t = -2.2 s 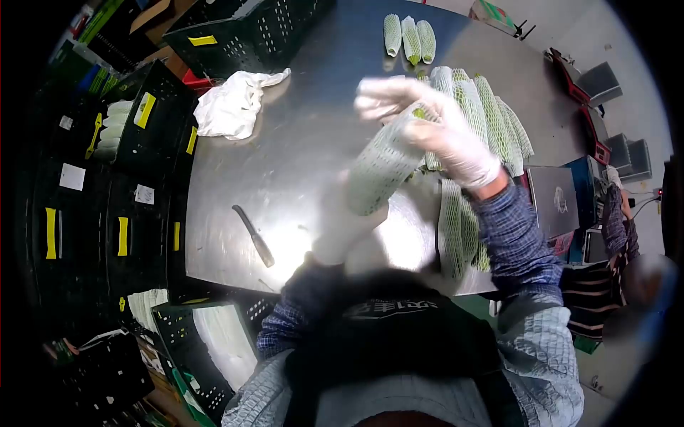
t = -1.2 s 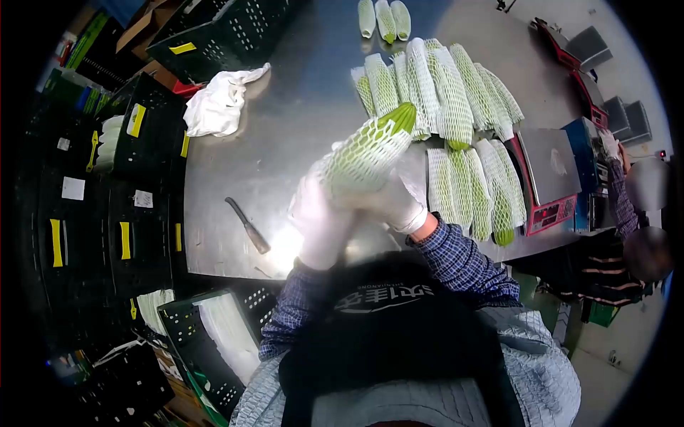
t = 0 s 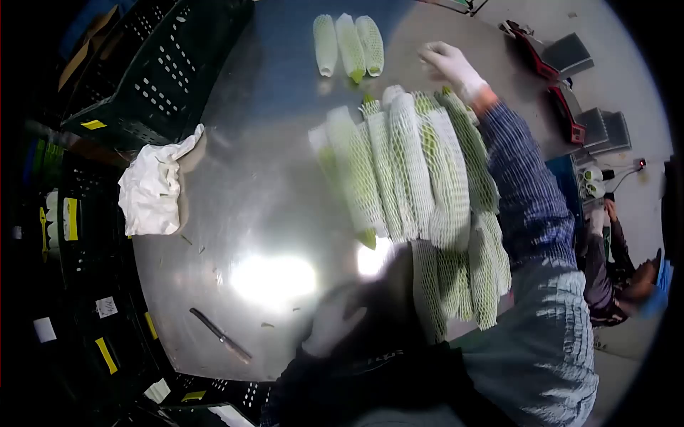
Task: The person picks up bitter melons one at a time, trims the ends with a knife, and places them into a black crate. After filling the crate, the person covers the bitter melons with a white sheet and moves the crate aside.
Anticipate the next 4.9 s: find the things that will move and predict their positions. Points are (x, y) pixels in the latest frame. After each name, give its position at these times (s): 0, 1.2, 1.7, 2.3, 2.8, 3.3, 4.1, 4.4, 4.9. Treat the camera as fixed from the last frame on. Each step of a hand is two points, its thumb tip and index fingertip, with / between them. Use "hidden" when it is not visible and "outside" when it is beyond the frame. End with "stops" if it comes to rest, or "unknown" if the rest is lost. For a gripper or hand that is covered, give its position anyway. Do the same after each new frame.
bitter melon in white foam net: (370, 45) (360, 281) (375, 343) (412, 362) (395, 336) (503, 246) hidden hidden (499, 275)
bitter melon in white foam net: (349, 47) (349, 47) (349, 47) (349, 47) (349, 47) (349, 47) (351, 39) (354, 14) (330, 346)
left hand: (362, 309)/(355, 291) (358, 325)/(331, 284) (395, 372)/(367, 347) (405, 377)/(375, 367) (400, 358)/(394, 332) (400, 334)/(396, 314) (347, 289)/(347, 282) (346, 290)/(344, 278) (322, 334)/(285, 312)
right hand: (419, 51)/(420, 51) (406, 376)/(345, 303) (368, 403)/(368, 371) (409, 407)/(433, 352) (436, 357)/(453, 318) (502, 260)/(520, 237) (348, 68)/(370, 55) (361, 22)/(361, 26) (382, 403)/(308, 343)

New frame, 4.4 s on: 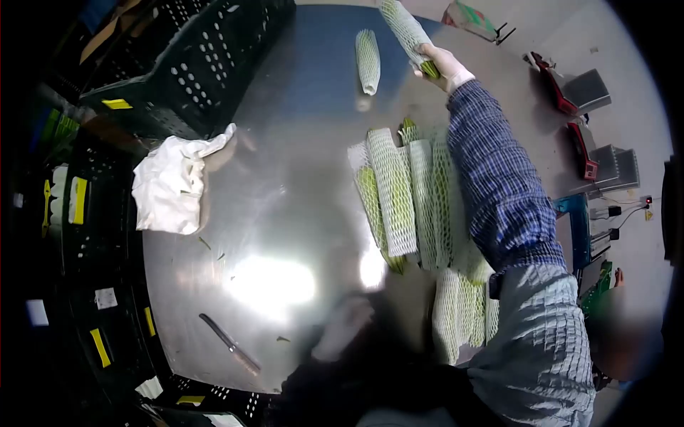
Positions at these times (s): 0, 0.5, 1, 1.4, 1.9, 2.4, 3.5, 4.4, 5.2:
bitter melon in white foam net: (408, 36) (382, 364) (389, 409) outside (417, 367) (503, 289) (494, 304) stops
bitter melon in white foam net: (368, 61) (368, 61) (368, 61) (368, 61) (368, 61) (368, 61) (350, 73) outside outside
left hand: (370, 311)/(368, 299) (359, 357)/(329, 335) (406, 423)/(402, 398) outside/(412, 426) (428, 411)/(433, 380) (422, 381)/(421, 346) (350, 304)/(330, 271) (405, 426)/(389, 394) (400, 409)/(400, 389)
right hand: (415, 46)/(412, 49) (433, 421)/(383, 373) outside/(384, 410) outside (440, 382)/(479, 335) (496, 308)/(518, 287) (387, 65)/(383, 74) outside outside

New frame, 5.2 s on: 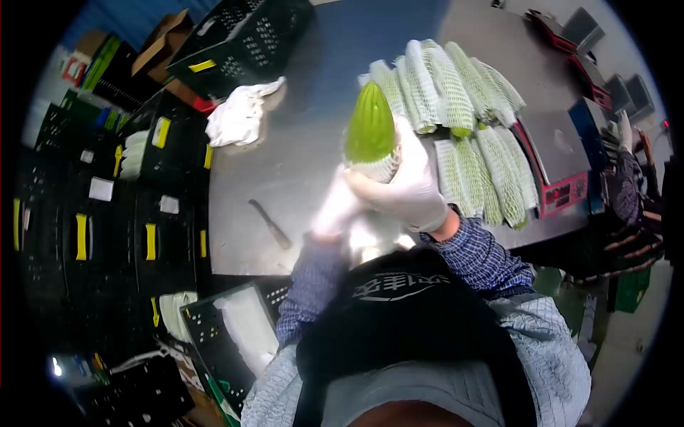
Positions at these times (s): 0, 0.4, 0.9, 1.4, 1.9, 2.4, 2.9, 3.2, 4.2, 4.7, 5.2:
bitter melon in white foam net: (372, 152) (356, 176) (367, 179) (384, 186) (388, 184) (380, 182) (515, 160) (516, 140) hidden hidden hidden
left hand: (379, 173)/(375, 151) (380, 203)/(395, 181) (401, 213)/(411, 187) (402, 202)/(396, 175) (397, 220)/(390, 191) (403, 231)/(395, 207) (420, 252)/(420, 219) (419, 249)/(424, 221) (418, 279)/(416, 266) (403, 268)/(406, 245) (413, 268)/(408, 250)
right hand: (350, 178)/(361, 119) (335, 188)/(346, 129) (345, 178)/(355, 122) (366, 189)/(361, 135) (369, 170)/(374, 127) (386, 197)/(389, 167) (509, 176)/(529, 144) (509, 161)/(524, 140) (415, 284)/(418, 280) (418, 286)/(420, 279) (420, 287)/(424, 279)

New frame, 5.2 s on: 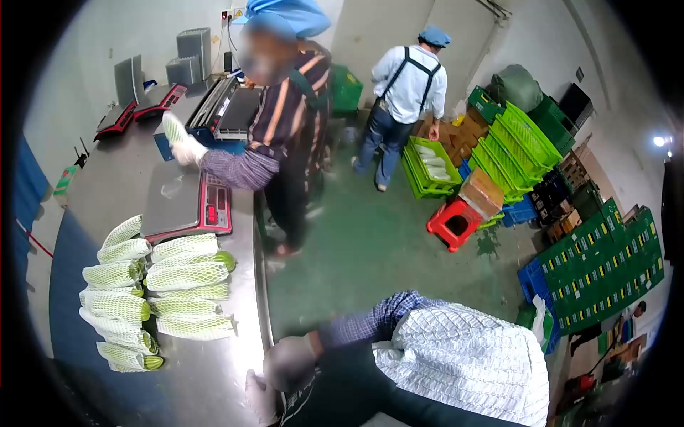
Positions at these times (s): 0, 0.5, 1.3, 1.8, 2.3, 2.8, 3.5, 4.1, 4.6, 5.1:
left hand: (271, 377)/(257, 377) (268, 379)/(252, 372) (273, 388)/(258, 381) (291, 424)/outside outside outside outside outside outside outside
right hand: (289, 370)/(281, 366) (285, 371)/(280, 367) (286, 386)/(281, 381) (289, 420)/(279, 426) outside outside outside outside outside outside

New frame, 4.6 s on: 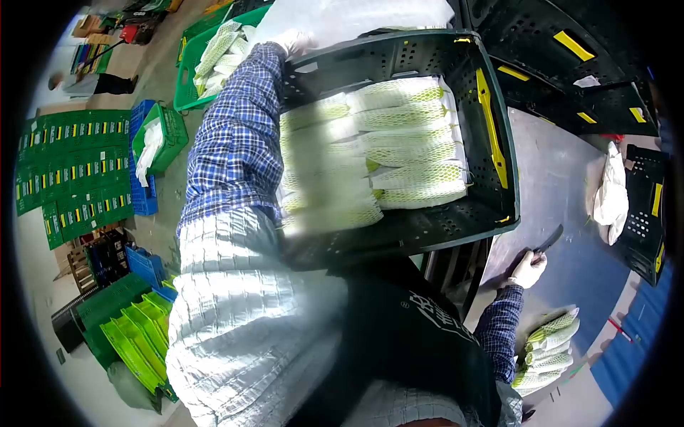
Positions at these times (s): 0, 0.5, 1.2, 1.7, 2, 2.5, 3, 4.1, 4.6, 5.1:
knife with brown handle: (541, 249) (543, 248) (536, 258) (530, 265) (530, 273) (530, 273) (530, 273) (564, 283) (545, 328) (545, 311)
white cover sheet: (353, 16) (361, 11) (371, 5) stops
bitter melon in white foam net: (324, 184) (322, 190) (315, 188) (425, 176) (533, 243) (561, 292) (545, 268) (530, 203) (522, 201) (525, 225)
left hand: (319, 38)/(311, 38) (323, 186)/(322, 172) (294, 224)/(289, 196) (401, 286)/(410, 210) (489, 331)/(530, 274) (526, 340)/(553, 310) (539, 332)/(556, 294) (559, 235)/(560, 208) (534, 218)/(545, 206) (538, 244)/(551, 235)
right hand: (531, 252)/(537, 252) (531, 250)/(539, 252) (534, 254)/(541, 255) (529, 263)/(535, 258) (549, 282)/(572, 272) (549, 373)/(556, 374) (512, 360)/(520, 364) (552, 289)/(562, 283) (531, 338)/(546, 331) (551, 311)/(568, 312)

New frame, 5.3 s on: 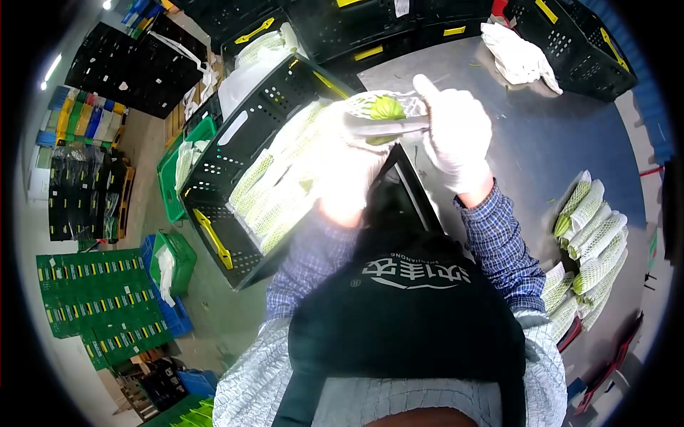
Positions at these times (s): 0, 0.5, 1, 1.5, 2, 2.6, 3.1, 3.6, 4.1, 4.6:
knife with brown handle: (411, 125) (469, 148) (577, 322) (550, 272) (507, 214) (459, 196) (449, 200) (439, 197) (421, 152) (340, 111)
bitter melon in white foam net: (371, 115) (447, 116) (585, 310) (551, 336) hidden hidden hidden hidden hidden hidden
bitter melon in white foam net: hidden hidden hidden hidden (299, 116) (311, 120) (312, 117) (311, 121) (297, 106) (307, 129)
left hand: (351, 114)/(362, 102) (419, 117)/(445, 124) (516, 202)/(517, 207) (336, 98)/(338, 96) (309, 135)/(299, 128) (321, 119)/(319, 104) (321, 123)/(318, 103) (320, 129)/(310, 106) (314, 115)/(306, 101) (316, 151)/(316, 111)
right hand: (429, 109)/(420, 85) (459, 169)/(477, 129) (566, 318)/(592, 310) (572, 336)/(582, 333) (497, 226)/(509, 200) (451, 199)/(463, 184) (440, 202)/(452, 189) (435, 200)/(441, 181) (424, 158)/(416, 142) (364, 91)/(356, 65)

